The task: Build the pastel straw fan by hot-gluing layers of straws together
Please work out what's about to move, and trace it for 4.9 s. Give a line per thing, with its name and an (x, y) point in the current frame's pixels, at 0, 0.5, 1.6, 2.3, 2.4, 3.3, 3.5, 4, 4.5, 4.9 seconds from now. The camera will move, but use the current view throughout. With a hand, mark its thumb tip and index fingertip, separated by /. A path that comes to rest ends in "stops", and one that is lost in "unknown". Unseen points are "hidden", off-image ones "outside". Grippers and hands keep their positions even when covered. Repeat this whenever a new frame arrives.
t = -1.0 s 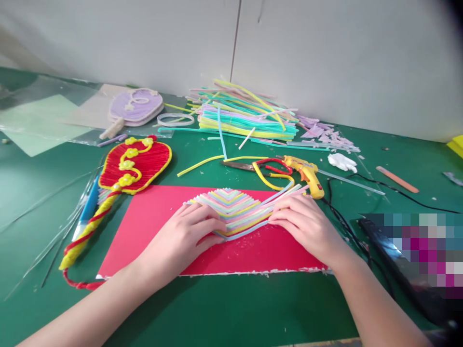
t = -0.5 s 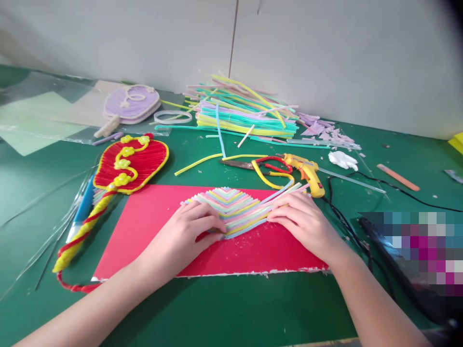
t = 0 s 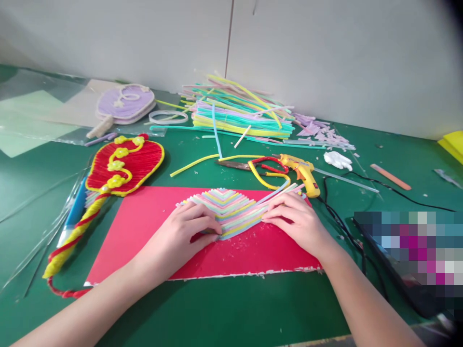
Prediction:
right hand: (269, 216)/(265, 220) (269, 217)/(266, 221) (257, 263)/(256, 227) (256, 262)/(255, 227) (258, 261)/(255, 227) (245, 273)/(245, 234) (245, 272)/(245, 234) (244, 273)/(244, 236) (235, 275)/(235, 238) (231, 279)/(231, 240)

